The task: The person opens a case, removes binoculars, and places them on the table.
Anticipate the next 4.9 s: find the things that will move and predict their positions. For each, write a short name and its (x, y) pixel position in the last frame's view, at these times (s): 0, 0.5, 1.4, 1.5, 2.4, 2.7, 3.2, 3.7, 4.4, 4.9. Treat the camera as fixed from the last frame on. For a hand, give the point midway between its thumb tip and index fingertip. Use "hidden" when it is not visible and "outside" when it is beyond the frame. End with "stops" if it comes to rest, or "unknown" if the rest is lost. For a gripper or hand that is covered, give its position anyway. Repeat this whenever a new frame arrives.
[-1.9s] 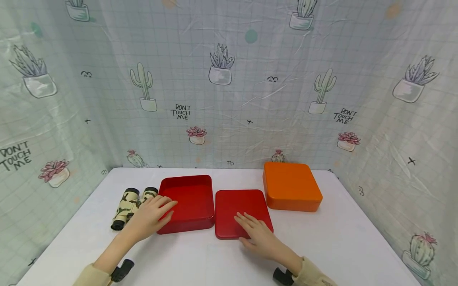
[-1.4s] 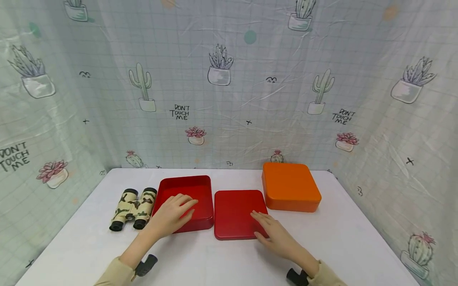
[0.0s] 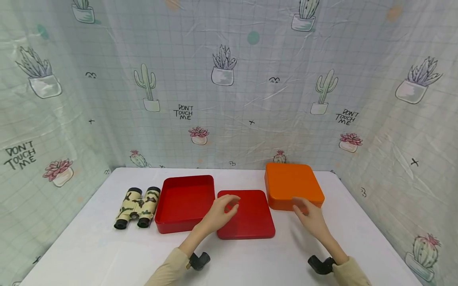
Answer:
left hand: (238, 204) (246, 202) (253, 199) (253, 198) (263, 194) stops
right hand: (292, 204) (310, 199) (325, 196) (326, 196) (328, 197) (326, 198) (322, 197) (321, 198) (321, 198) (321, 203)

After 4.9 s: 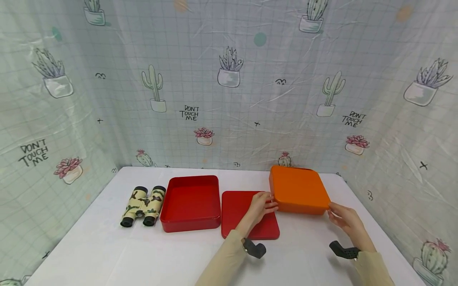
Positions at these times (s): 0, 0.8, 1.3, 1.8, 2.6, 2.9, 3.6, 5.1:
orange square lid: (300, 187) (299, 190) (301, 195) (303, 205) (304, 222) (305, 226) (314, 236) (316, 241)
left hand: (269, 193) (268, 194) (269, 195) (267, 201) (269, 212) (270, 216) (277, 224) (280, 227)
right hand: (326, 205) (328, 209) (331, 213) (333, 222) (340, 227) (342, 228) (350, 237) (349, 244)

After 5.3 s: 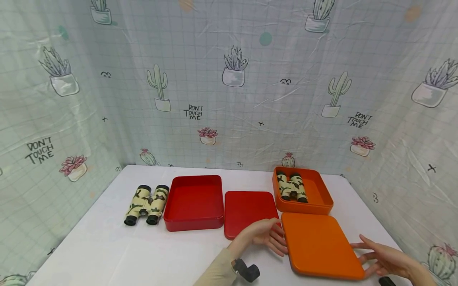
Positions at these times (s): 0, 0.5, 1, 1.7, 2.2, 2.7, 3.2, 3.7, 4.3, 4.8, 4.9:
left hand: (284, 230) (284, 229) (285, 230) (283, 228) (279, 215) (278, 205) (279, 202) (282, 201) (285, 200) (286, 203) (286, 205)
right hand: (354, 247) (358, 248) (358, 249) (359, 246) (356, 234) (349, 225) (339, 213) (331, 202) (319, 194) (312, 189) (311, 188)

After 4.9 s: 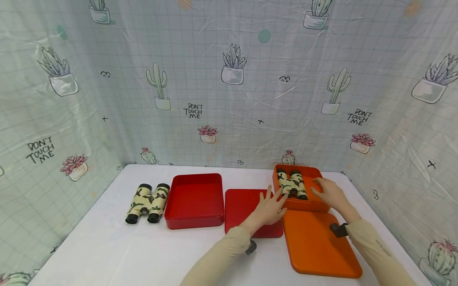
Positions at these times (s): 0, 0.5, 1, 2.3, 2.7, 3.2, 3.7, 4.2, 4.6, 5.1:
camouflage binoculars: (292, 185) (292, 185) (292, 185) (291, 185) (291, 185) (291, 185) (292, 185) (294, 184) (296, 184) (301, 183)
right hand: (311, 186) (304, 184) (296, 185) (288, 187) (288, 187) (288, 186) (289, 186) (290, 184) (292, 184) (298, 182)

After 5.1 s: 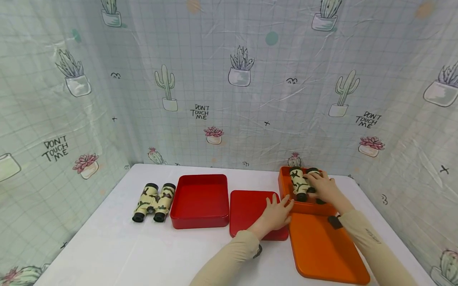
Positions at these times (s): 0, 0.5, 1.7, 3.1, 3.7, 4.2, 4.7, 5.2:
camouflage binoculars: (308, 185) (317, 184) (345, 200) (368, 220) (369, 228) (371, 230) (367, 229) (366, 230)
right hand: (305, 185) (314, 184) (342, 200) (368, 222) (368, 230) stops

